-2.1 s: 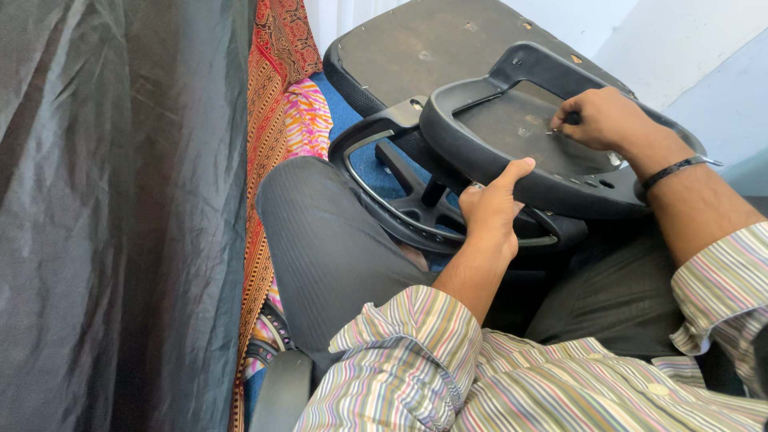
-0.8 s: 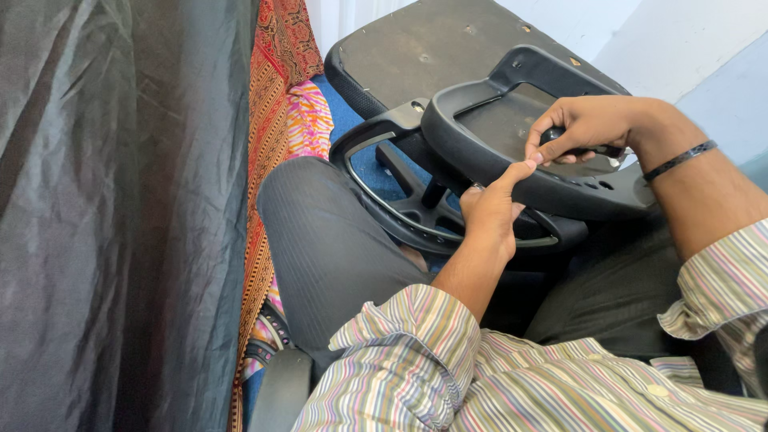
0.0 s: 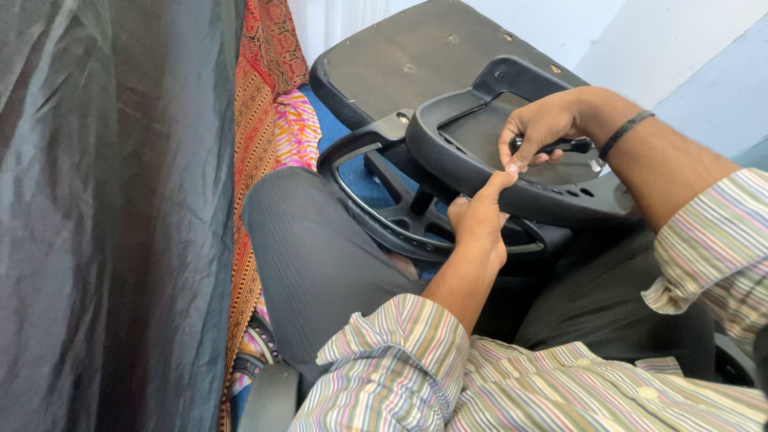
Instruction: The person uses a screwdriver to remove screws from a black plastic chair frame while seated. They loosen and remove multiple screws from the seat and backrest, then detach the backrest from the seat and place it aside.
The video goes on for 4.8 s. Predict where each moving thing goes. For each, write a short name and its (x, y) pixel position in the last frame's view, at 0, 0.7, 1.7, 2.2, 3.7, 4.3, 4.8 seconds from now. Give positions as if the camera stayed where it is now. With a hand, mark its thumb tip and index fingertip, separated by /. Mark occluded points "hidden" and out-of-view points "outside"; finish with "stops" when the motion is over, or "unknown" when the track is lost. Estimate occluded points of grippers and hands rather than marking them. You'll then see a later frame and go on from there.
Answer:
black-handled screwdriver: (569, 145) (580, 101) (598, 106) (576, 90) (569, 82) (571, 93) (576, 89)
right hand: (514, 175)/(517, 174) (577, 90)/(609, 34) (618, 96)/(674, 41) (611, 45)/(623, 12) (598, 48)/(611, 1) (583, 50)/outside (627, 39)/(625, 7)

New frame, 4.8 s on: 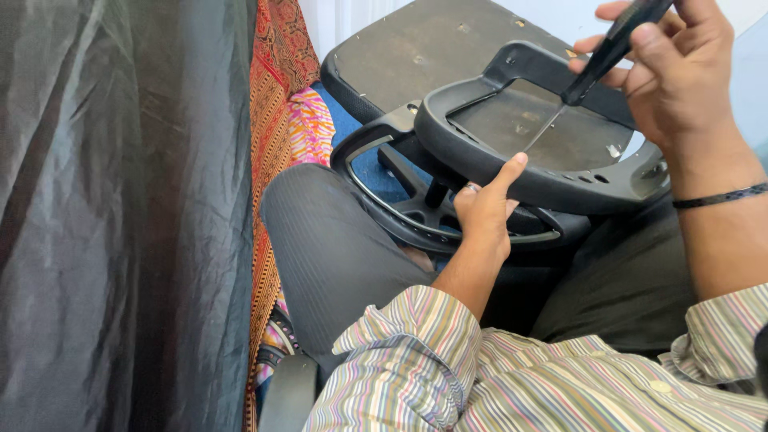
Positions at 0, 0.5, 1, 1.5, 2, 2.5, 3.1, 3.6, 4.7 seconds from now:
left hand: (520, 160)/(504, 164) (520, 158)/(505, 174) (517, 160)/(505, 169) (520, 162)/(508, 168) (517, 164)/(507, 167) (523, 170)/(511, 170) (521, 167)/(508, 165) (517, 168)/(507, 166) (494, 161)/(496, 167)
right hand: (638, 27)/outside (634, 42)/outside (641, 41)/outside (613, 43)/outside (624, 48)/outside (615, 41)/outside (627, 40)/outside (625, 58)/(650, 0) (610, 54)/(651, 3)

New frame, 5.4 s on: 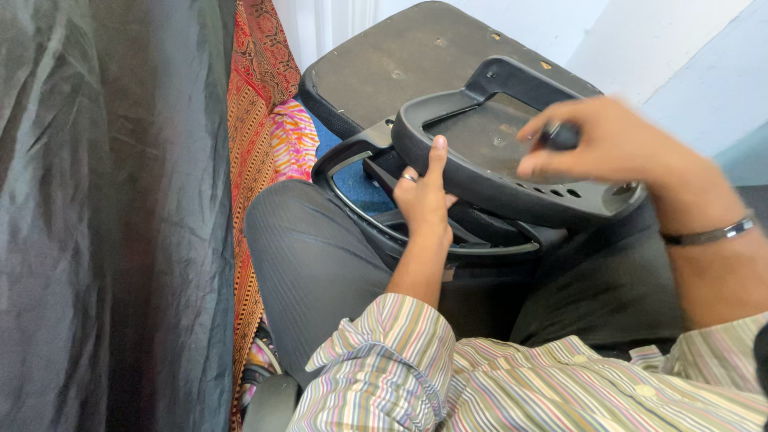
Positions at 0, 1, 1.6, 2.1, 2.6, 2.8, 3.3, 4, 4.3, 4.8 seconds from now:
black plastic backrest frame: (514, 194) (534, 188) (536, 188) (531, 185) (528, 189) (527, 190) (531, 193) (546, 200) (542, 197) (540, 198)
black-handled screwdriver: (558, 137) (579, 113) (652, 146) (559, 149) (536, 156) (536, 157) (540, 159) (548, 88) (551, 90) (546, 79)
small metal screw: hidden (529, 126) (532, 133) (486, 135) (463, 150) (463, 152) (463, 155) hidden hidden hidden
left hand: (439, 143)/(445, 153) (463, 149)/(469, 163) (461, 146)/(470, 164) (437, 141)/(451, 156) (444, 147)/(451, 158) (444, 149)/(451, 159) (453, 148)/(452, 164) (476, 159)/(476, 166) (470, 154)/(471, 160) (471, 154)/(470, 160)
right hand: (528, 171)/(529, 137) (564, 126)/(555, 120) (532, 132)/(536, 122) (492, 137)/(494, 144) (469, 148)/(476, 155) (469, 149)/(478, 156) (469, 158)/(479, 160) (549, 62)/(571, 22) (548, 83)/(600, 13) (549, 66)/outside

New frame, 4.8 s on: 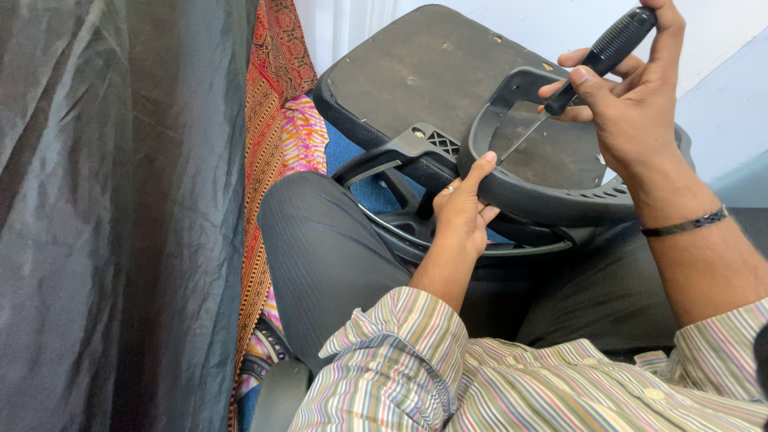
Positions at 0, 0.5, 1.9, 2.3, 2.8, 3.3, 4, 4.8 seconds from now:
right hand: (577, 76)/(640, 8) (579, 76)/(644, 7) (577, 36)/(602, 3) (592, 53)/(614, 9) (570, 41)/outside (564, 46)/(590, 6) (591, 51)/(605, 0) (579, 37)/(599, 12)

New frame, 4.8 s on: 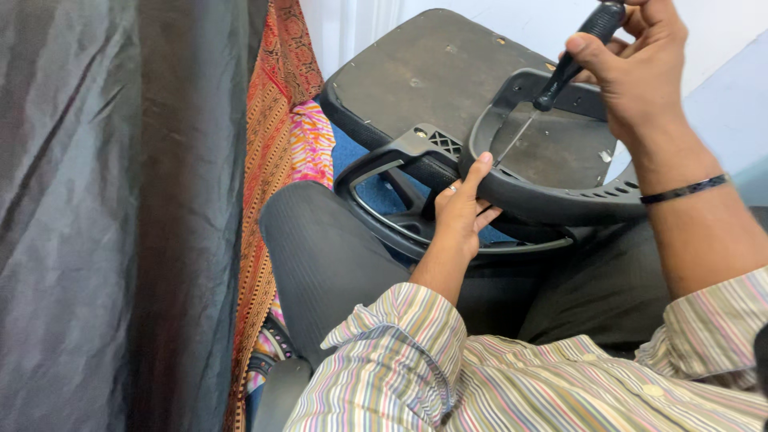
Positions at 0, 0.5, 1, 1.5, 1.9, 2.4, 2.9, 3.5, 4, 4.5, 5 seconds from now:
black plastic backrest frame: (557, 205) (559, 201) (559, 199) (561, 201) (561, 200) (560, 205) (566, 208) (573, 215) (579, 224) (597, 171) (562, 176)
black-handled screwdriver: (558, 82) (552, 82) (555, 86) (552, 88) (552, 86) (555, 85) (552, 85) (742, 57) (536, 148) (557, 137) (599, 176)
left hand: (486, 160)/(490, 172) (486, 156)/(491, 168) (480, 153)/(487, 166) (475, 155)/(487, 170) (475, 157)/(485, 170) (471, 163)/(483, 174) (474, 166)/(484, 178) (496, 172)/(488, 182) (559, 197)/(533, 197) (606, 197)/(583, 181) (496, 119)/(508, 137)
right hand: (574, 34)/(593, 10) (569, 32)/(584, 17) (576, 41)/(586, 32) (574, 46)/(581, 21) (577, 50)/(588, 25) (582, 54)/outside (577, 47)/(608, 1) outside (497, 159)/(546, 186) (529, 156)/(551, 165) (576, 209)/(570, 175)

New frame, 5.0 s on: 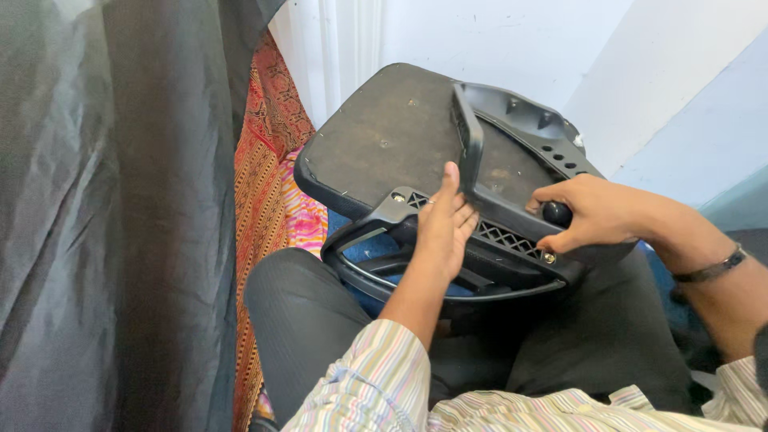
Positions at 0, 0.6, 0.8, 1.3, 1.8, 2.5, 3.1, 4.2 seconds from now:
black plastic backrest frame: (522, 216) (529, 227) (530, 239) stops
black-handled screwdriver: (556, 214) (568, 196) (555, 154) (628, 188) (568, 205) (562, 202) (545, 142) (529, 147)
left hand: (451, 171)/(468, 180) (503, 225)/(492, 211) (506, 229)/(493, 217) stops
right hand: (538, 248)/(530, 214) (545, 215)/(550, 205) (543, 167)/(535, 161) (518, 171)/(519, 167) (501, 214)/(511, 220) (497, 208)/(506, 211) (543, 141)/(562, 83) (529, 130)/(550, 62)

